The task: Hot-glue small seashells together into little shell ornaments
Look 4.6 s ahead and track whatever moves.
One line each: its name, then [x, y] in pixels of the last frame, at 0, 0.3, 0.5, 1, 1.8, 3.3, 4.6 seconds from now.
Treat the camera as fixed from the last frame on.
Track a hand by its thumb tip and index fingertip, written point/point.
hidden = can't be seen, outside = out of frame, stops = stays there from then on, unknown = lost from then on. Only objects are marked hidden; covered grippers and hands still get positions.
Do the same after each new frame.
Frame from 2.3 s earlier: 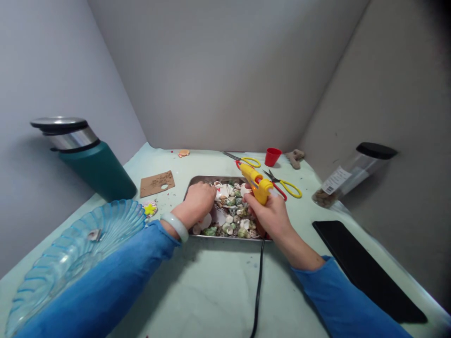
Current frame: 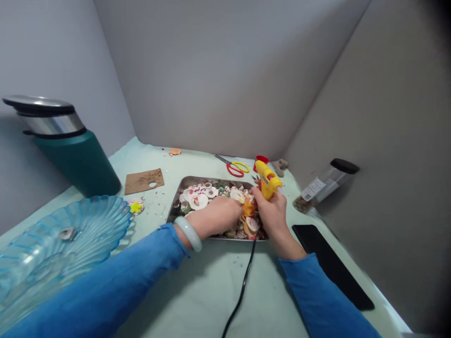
left hand: [231, 215]/[233, 219] [222, 220]/[228, 223] [211, 211]/[218, 213] [222, 221]/[222, 223] [221, 221]/[219, 214] [204, 210]/[210, 207] [202, 217]/[200, 223]

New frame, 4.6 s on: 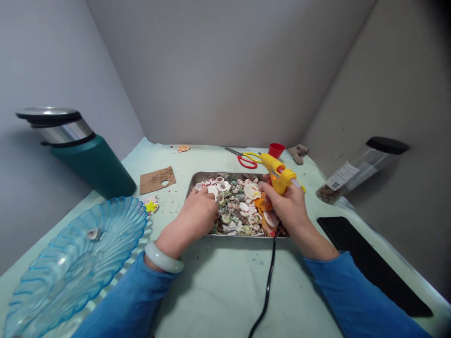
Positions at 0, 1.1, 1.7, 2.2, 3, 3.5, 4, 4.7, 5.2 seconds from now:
yellow hot glue gun: [278, 176] [264, 181] [263, 183] [255, 191] [254, 187] [254, 189] [256, 188] [258, 188] [261, 187]
small pearly seashell piece: hidden [220, 200] [218, 190] [220, 193] [235, 199] [235, 203] [235, 206] [234, 206] [231, 198]
left hand: [216, 214]/[214, 220] [224, 203]/[219, 198] [218, 188]/[215, 189] [220, 193]/[217, 191] [234, 199]/[232, 200] [236, 202]/[235, 202] [236, 205]/[234, 205] [234, 202]/[237, 198] [230, 201]/[229, 202]
right hand: [263, 183]/[264, 178] [251, 193]/[249, 188] [249, 194]/[249, 189] [247, 201]/[249, 199] [242, 200]/[243, 193] [241, 203]/[240, 196] unknown

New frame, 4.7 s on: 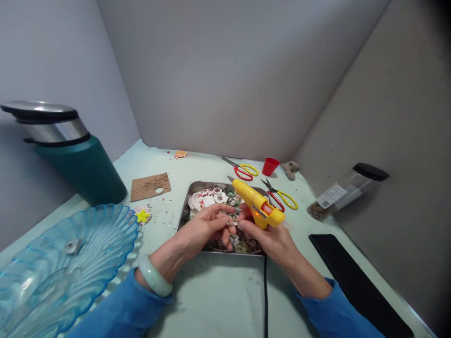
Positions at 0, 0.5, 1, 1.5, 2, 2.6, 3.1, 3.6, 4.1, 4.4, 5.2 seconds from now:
yellow hot glue gun: [259, 205] [262, 203] [252, 228] [248, 230] [248, 231] [248, 234] [247, 233] [249, 233] [249, 232] [248, 235] [252, 232]
small pearly seashell piece: [234, 222] [231, 213] [219, 202] [216, 202] [216, 202] [216, 202] [216, 203] [215, 202] [216, 202] [215, 202] [214, 199]
left hand: [235, 218]/[237, 214] [231, 216]/[229, 217] [220, 203]/[216, 204] [218, 204]/[214, 205] [218, 205]/[214, 206] [218, 204]/[214, 205] [218, 204]/[214, 206] [217, 204]/[213, 204] [217, 204]/[214, 204] [217, 205]/[214, 204] [213, 197]/[213, 208]
right hand: [241, 220]/[241, 215] [248, 218]/[248, 212] [251, 231]/[248, 224] [248, 236]/[245, 228] [248, 236]/[244, 227] [247, 236]/[243, 227] [247, 237]/[242, 227] [247, 238]/[242, 225] [249, 236]/[244, 224] stops

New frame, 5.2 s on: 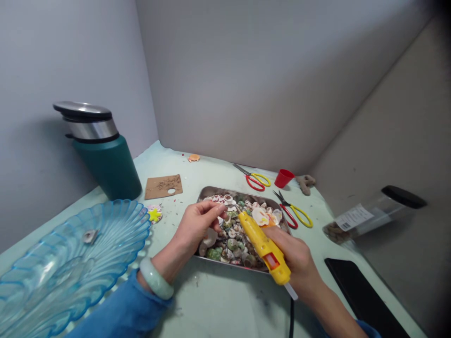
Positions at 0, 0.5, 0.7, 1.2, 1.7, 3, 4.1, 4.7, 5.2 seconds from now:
left hand: [227, 205]/[225, 216] [228, 208]/[226, 210] [229, 209]/[226, 211] [229, 210]/[226, 214] [230, 211]/[226, 214] [232, 214]/[227, 214] [232, 215]/[228, 215] [231, 215]/[228, 214] [230, 208]/[228, 217]

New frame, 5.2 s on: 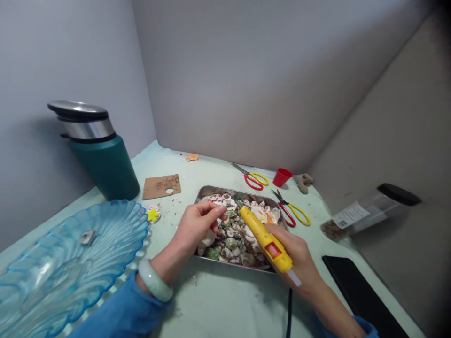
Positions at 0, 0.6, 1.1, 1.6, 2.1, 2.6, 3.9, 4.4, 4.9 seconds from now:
yellow hot glue gun: [266, 240] [261, 246] [259, 246] [260, 246] [267, 246] [261, 250] [268, 244] [270, 238] [270, 238]
small pearly seashell piece: [228, 207] [226, 206] [227, 207] [227, 207] [229, 211] [229, 211] [228, 211] [264, 285] [238, 234]
left hand: [229, 207]/[227, 216] [227, 205]/[225, 219] [228, 209]/[226, 223] [227, 207]/[224, 221] [230, 213]/[226, 214] [231, 214]/[227, 215] [228, 214]/[223, 213] [259, 292]/[243, 273] unknown
right hand: [264, 245]/[259, 236] [261, 250]/[255, 240] [258, 252]/[254, 241] [258, 251]/[255, 240] [264, 249]/[259, 239] [260, 252]/[256, 244] [266, 248]/[260, 236] stops

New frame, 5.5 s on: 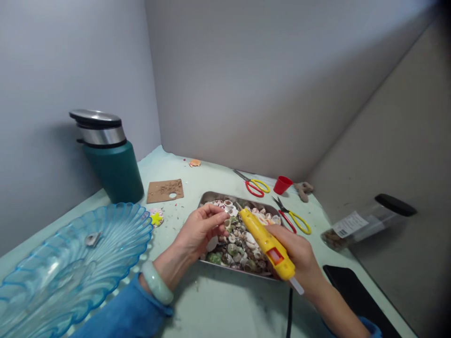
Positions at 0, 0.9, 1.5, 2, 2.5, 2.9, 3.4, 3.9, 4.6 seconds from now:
yellow hot glue gun: [268, 244] [260, 252] [259, 254] [260, 250] [259, 254] [259, 255] [259, 255] [261, 260] [259, 255]
right hand: [267, 249]/[261, 237] [259, 256]/[256, 241] [256, 259]/[254, 242] [260, 253]/[256, 240] [256, 260]/[253, 241] stops

